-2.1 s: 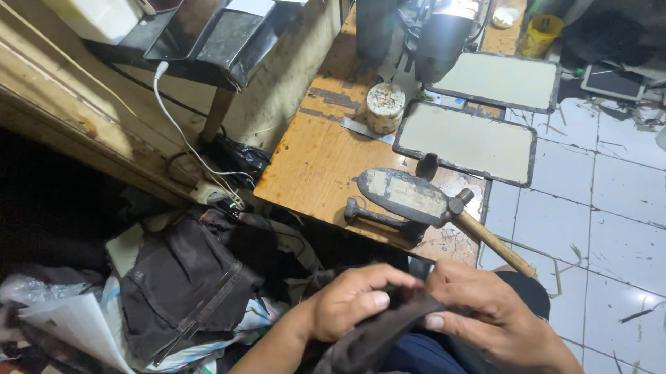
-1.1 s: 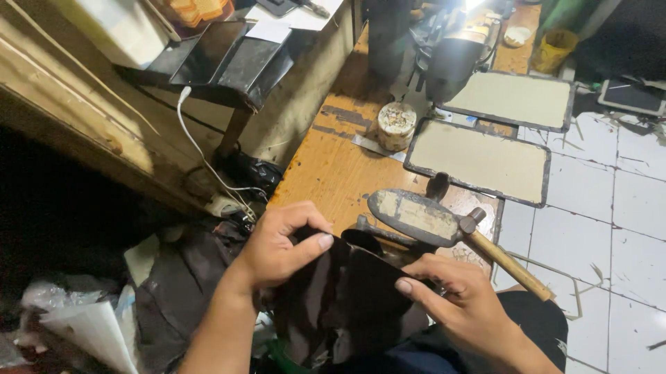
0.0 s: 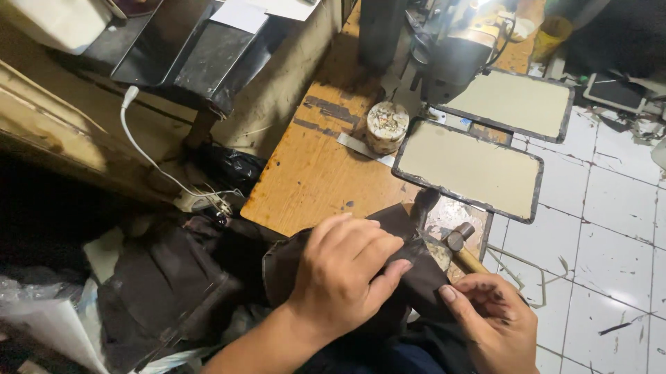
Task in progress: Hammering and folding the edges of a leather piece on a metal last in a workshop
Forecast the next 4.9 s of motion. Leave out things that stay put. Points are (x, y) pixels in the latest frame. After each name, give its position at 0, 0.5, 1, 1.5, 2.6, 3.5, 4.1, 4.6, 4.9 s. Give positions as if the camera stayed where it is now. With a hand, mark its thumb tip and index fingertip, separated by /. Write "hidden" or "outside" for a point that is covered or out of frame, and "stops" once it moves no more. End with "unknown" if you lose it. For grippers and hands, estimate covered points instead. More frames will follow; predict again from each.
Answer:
dark brown leather piece: (385, 275) (386, 273) (386, 274) (386, 275) (399, 289) (403, 291) (406, 294) (400, 281) (403, 282)
left hand: (406, 258)/(398, 245) (405, 259)/(410, 253) (406, 258)/(405, 250) (407, 263)/(405, 257) (413, 261)/(417, 254) (415, 260)/(419, 252) (421, 265)/(420, 252) (420, 258)/(417, 259) (418, 261)/(420, 258)
right hand: (446, 289)/(457, 289) (444, 292)/(454, 291) (448, 290)/(457, 292) (447, 290)/(454, 289) (437, 251)/(425, 245) (434, 248)/(427, 241) (438, 255)/(436, 245) (474, 279)/(500, 266) (485, 283)/(495, 279)

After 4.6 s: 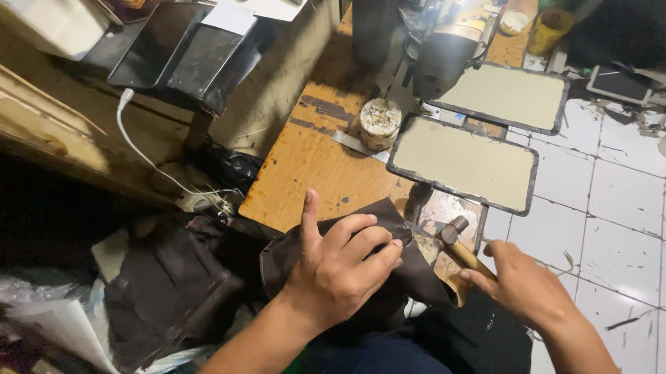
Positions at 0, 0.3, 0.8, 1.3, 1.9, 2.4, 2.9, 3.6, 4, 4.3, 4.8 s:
dark brown leather piece: (380, 272) (383, 273) (379, 275) (374, 274) (373, 274) (374, 277) (382, 290) (377, 277) (362, 266) (358, 288) (350, 292)
wooden-handled hammer: (477, 264) (479, 260) (495, 276) (452, 262) (439, 266) (452, 263) (465, 278) (473, 263) (484, 293) stops
left hand: (399, 249)/(396, 250) (397, 252)/(399, 249) (394, 253)/(397, 248) (389, 252)/(391, 250) (391, 254)/(385, 255) (386, 253)/(378, 257) (389, 257)/(383, 254) (370, 258)/(368, 254) (398, 306)/(394, 300) (336, 268)/(339, 250) (334, 233)/(353, 213)
right hand: (464, 272)/(491, 259) (476, 276)/(487, 272) (493, 299)/(517, 264) (464, 295)/(472, 253) (452, 296)/(457, 255) (465, 295)/(470, 254) (462, 298)/(465, 256) (475, 281)/(478, 258) (439, 301)/(431, 261) (405, 294)/(411, 297) (409, 277)/(409, 281)

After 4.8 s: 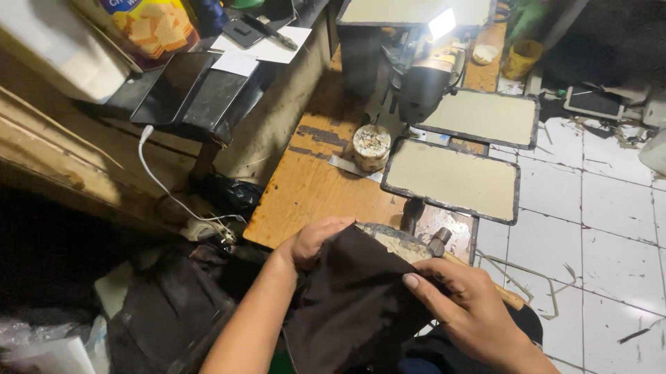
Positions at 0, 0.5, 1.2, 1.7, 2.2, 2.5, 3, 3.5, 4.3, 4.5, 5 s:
dark brown leather piece: (356, 301) (342, 305) (369, 315) (386, 322) (377, 320) (377, 320) (380, 318) (386, 317) (368, 311) stops
left hand: (337, 248)/(354, 229) (349, 212)/(348, 224) (390, 223)/(378, 223) (398, 254)/(391, 226) (402, 264)/(390, 212) (398, 265)/(389, 209) (406, 269)/(388, 210) (406, 266)/(390, 214) (380, 242)/(380, 242) (379, 241)/(380, 243) (379, 263)/(373, 249)
right hand: (410, 280)/(410, 285) (412, 312)/(414, 321) (429, 284)/(434, 277) (419, 265)/(424, 261) (402, 245)/(385, 228) (401, 249)/(388, 233) (404, 250)/(404, 219) (407, 248)/(401, 233) (409, 260)/(406, 253) stops

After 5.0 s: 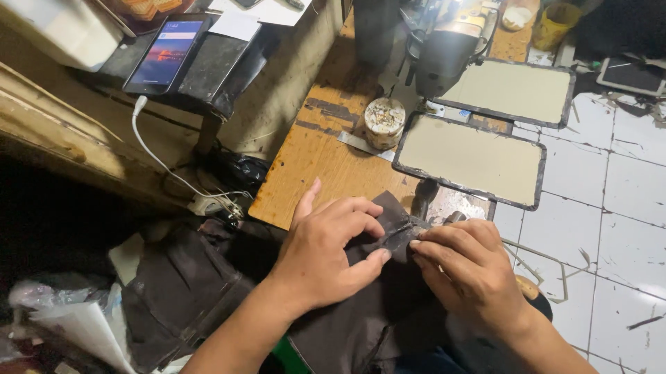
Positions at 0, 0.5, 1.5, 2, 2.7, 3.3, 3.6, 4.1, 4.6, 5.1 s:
dark brown leather piece: (373, 306) (371, 310) (353, 311) (346, 309) (345, 308) (369, 306) (370, 306) (374, 311) (373, 314) (383, 306)
left hand: (385, 256)/(378, 241) (383, 235)/(381, 241) (383, 233)/(385, 236) (384, 234)/(384, 237) (384, 232)/(384, 238) (381, 234)/(379, 240) (390, 239)/(386, 234) (401, 248)/(404, 230) (397, 252)/(413, 224) (398, 246)/(385, 187)
right hand: (418, 255)/(415, 245) (418, 254)/(416, 247) (388, 321)/(426, 315) (371, 312)/(412, 309) (366, 308)/(408, 306) (417, 243)/(421, 223) (417, 236)/(416, 209) (413, 236)/(411, 223) (416, 233)/(415, 223) (417, 235)/(415, 217)

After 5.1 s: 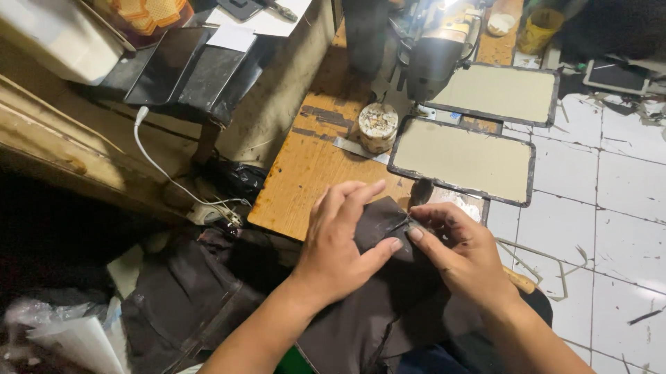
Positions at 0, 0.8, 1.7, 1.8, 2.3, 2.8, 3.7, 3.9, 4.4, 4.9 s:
dark brown leather piece: (383, 301) (382, 285) (402, 288) (399, 287) (396, 291) (393, 290) (388, 294) stops
left hand: (396, 242)/(381, 185) (346, 228)/(339, 234) (391, 235)/(390, 227) (383, 232)/(389, 226) (387, 224)/(386, 229) (388, 228)/(388, 228) (390, 222)/(388, 222) (391, 224)/(388, 223) (392, 225)/(390, 226) (394, 226)/(394, 216)
right hand: (414, 232)/(411, 215) (460, 255)/(464, 274) (430, 234)/(431, 225) (411, 236)/(411, 225) (407, 234)/(402, 226) (398, 228)/(400, 225) (402, 235)/(400, 231) (403, 234)/(401, 231) (400, 224)/(403, 220) (401, 224)/(404, 222)

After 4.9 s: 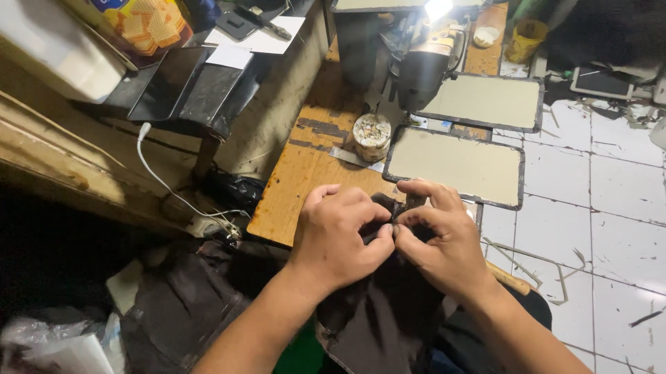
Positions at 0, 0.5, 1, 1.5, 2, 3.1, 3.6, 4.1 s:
left hand: (388, 230)/(387, 220) (382, 226)/(380, 227) (383, 228)/(382, 227) (382, 229)/(381, 226) (383, 225)/(383, 226) (377, 230)/(377, 230) stops

